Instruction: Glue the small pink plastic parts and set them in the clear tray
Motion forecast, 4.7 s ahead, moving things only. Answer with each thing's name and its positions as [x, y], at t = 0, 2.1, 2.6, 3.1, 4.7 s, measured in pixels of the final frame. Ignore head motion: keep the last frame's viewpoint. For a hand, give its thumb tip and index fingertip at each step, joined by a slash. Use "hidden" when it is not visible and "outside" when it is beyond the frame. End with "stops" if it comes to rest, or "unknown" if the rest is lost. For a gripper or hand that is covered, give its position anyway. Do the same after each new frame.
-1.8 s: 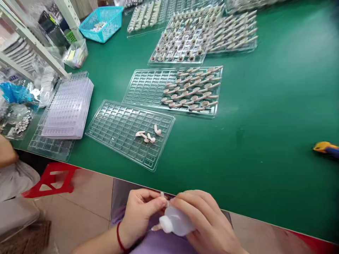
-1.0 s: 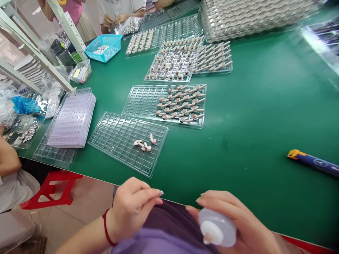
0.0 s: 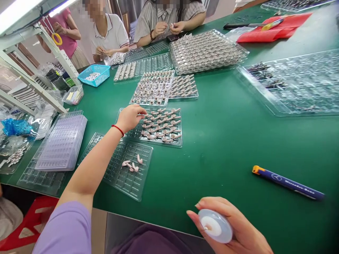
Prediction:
translucent glue squeeze bottle: [216, 226] hidden hidden outside outside
small pink plastic part: [145, 114] [148, 122] stops
small pink plastic part: [140, 159] [139, 213] [140, 212] [150, 236] [147, 233]
left hand: [142, 117]/[146, 117] [139, 217]/[143, 213] [139, 217]/[142, 213] [156, 242]/[157, 239] [155, 240]/[152, 235]

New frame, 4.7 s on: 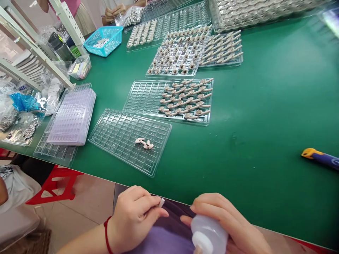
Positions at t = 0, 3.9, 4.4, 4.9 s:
translucent glue squeeze bottle: [209, 236] hidden hidden [192, 232]
small pink plastic part: [161, 202] [170, 81] stops
small pink plastic part: [139, 140] [153, 184] [153, 183] [163, 205]
left hand: [167, 209]/[163, 204] [147, 188]/[153, 183] [148, 187]/[153, 182] [167, 210]/[165, 211]

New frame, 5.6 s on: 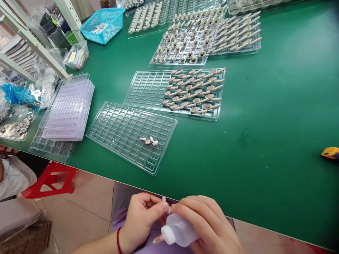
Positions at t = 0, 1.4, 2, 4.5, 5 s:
translucent glue squeeze bottle: [180, 230] [248, 208] [252, 206] hidden hidden
small pink plastic part: [166, 204] [166, 138] [157, 104] stops
small pink plastic part: [145, 140] [145, 140] [145, 140] [155, 187] [154, 186]
left hand: [171, 203]/[168, 211] [156, 138]/[165, 140] [148, 104]/[153, 106] [146, 187]/[153, 188] [145, 187]/[152, 188]
right hand: [187, 214]/[174, 210] [218, 202]/[223, 194] [219, 199]/[223, 191] unknown

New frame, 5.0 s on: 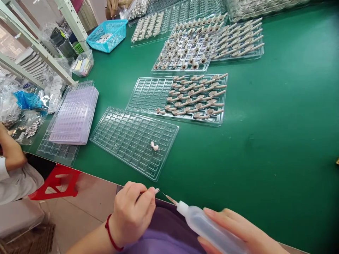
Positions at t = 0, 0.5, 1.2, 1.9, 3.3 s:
translucent glue squeeze bottle: hidden hidden [185, 238] [185, 236] [257, 220]
small pink plastic part: [156, 190] [169, 212] [170, 211] [170, 210] [161, 98]
left hand: [148, 191]/[155, 193] [176, 219]/[171, 223] [175, 210]/[172, 220] [175, 209]/[172, 216] [155, 100]/[160, 102]

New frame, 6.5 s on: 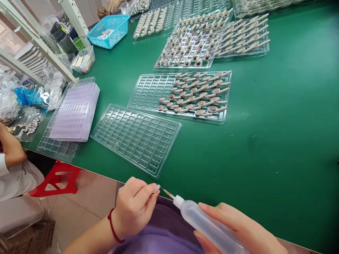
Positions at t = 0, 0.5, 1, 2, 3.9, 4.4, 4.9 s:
translucent glue squeeze bottle: hidden hidden [219, 238] [185, 232] hidden hidden [338, 189]
small pink plastic part: [158, 188] [158, 188] [165, 206] [169, 206] [158, 91] hidden hidden
left hand: [153, 190]/[160, 189] [154, 189]/[160, 189] [168, 210]/[169, 208] [177, 206]/[174, 214] [161, 87]/[157, 90] [151, 95]/[152, 95] [153, 104]/[152, 105]

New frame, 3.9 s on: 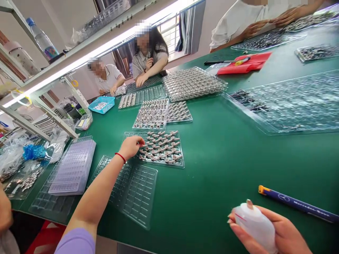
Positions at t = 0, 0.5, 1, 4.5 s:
translucent glue squeeze bottle: hidden hidden [256, 225] [204, 130]
left hand: [145, 143]/[143, 145] [139, 150]/[139, 150] [141, 156]/[141, 157] outside

